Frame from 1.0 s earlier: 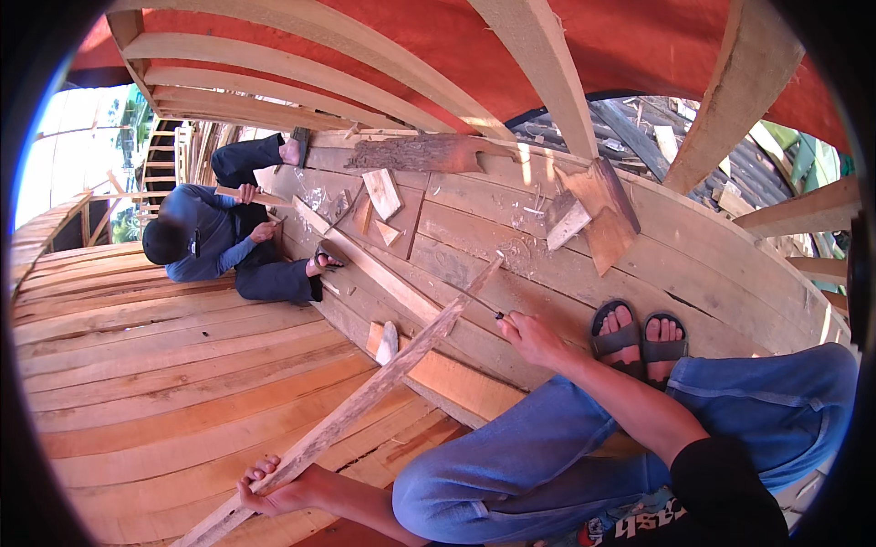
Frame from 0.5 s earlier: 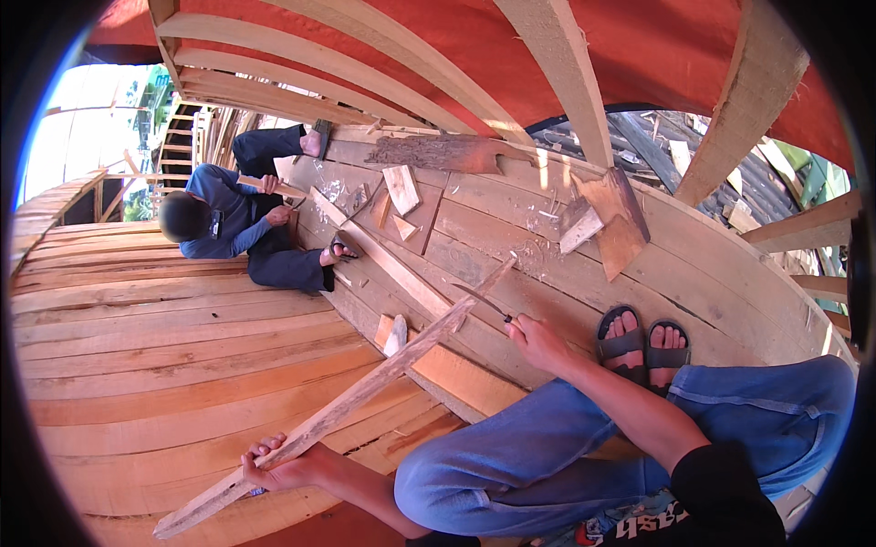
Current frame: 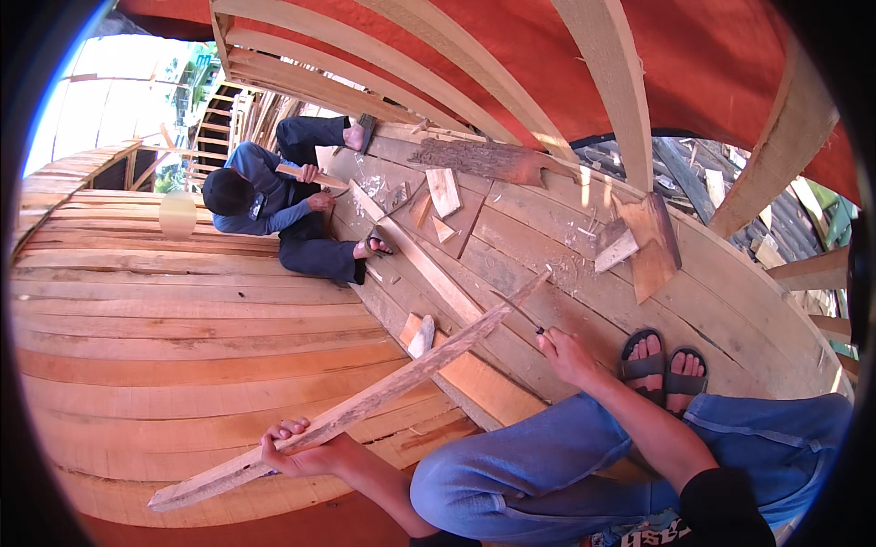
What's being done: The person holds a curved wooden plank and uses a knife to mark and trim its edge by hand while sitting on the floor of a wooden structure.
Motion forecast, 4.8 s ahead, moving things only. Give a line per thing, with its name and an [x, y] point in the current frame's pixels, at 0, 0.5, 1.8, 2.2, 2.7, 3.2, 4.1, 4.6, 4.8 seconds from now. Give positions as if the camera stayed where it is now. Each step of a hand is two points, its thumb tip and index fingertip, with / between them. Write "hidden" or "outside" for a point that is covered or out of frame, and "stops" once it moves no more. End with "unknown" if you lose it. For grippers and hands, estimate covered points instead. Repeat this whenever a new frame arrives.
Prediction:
long tapered wooden plank: [367, 401] [377, 389] [377, 387] [377, 384] [371, 387] [365, 390] [362, 386] [366, 391] [359, 396]
curved knife with dark handle: [524, 316] [525, 312] [515, 315] [533, 303] [521, 307] [520, 302] [552, 295] [526, 308] [535, 306]
left hand: [256, 437]/[271, 434] [254, 435]/[269, 435] [256, 430]/[271, 431] [252, 431]/[269, 432] [252, 431]/[269, 432] [257, 426]/[275, 427] [259, 420]/[278, 424] [262, 424]/[276, 423] [268, 423]/[275, 420]

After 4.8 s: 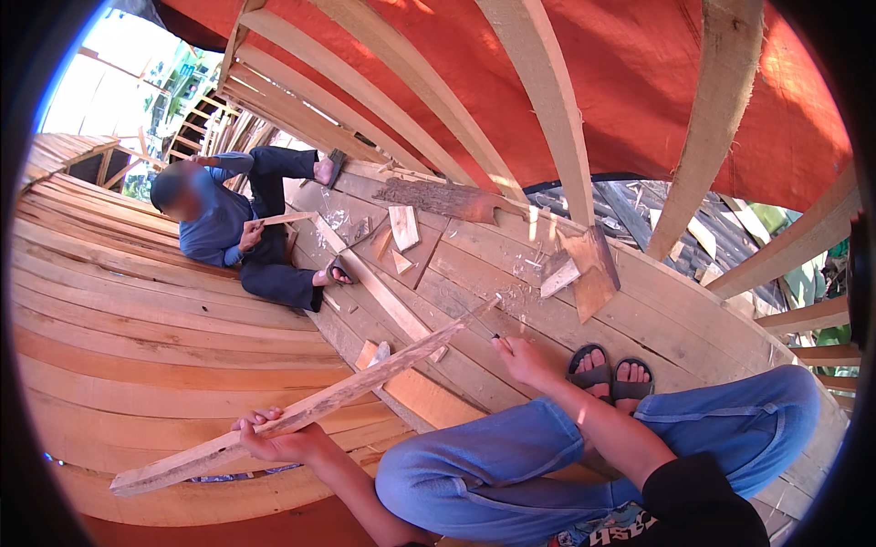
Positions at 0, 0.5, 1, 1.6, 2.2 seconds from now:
long tapered wooden plank: [328, 398] [261, 380] [243, 337] [330, 324] [372, 335]
curved knife with dark handle: [487, 330] [591, 201] [595, 250] [520, 300] [479, 311]
left hand: [240, 418]/[246, 417] [243, 373]/[251, 333] [200, 345]/[210, 293] [252, 340]/[262, 306] [267, 379]/[271, 352]
right hand: [499, 337]/[509, 350] [584, 220]/[593, 220] [586, 262]/[593, 263] [531, 307]/[536, 315] [495, 332]/[503, 336]

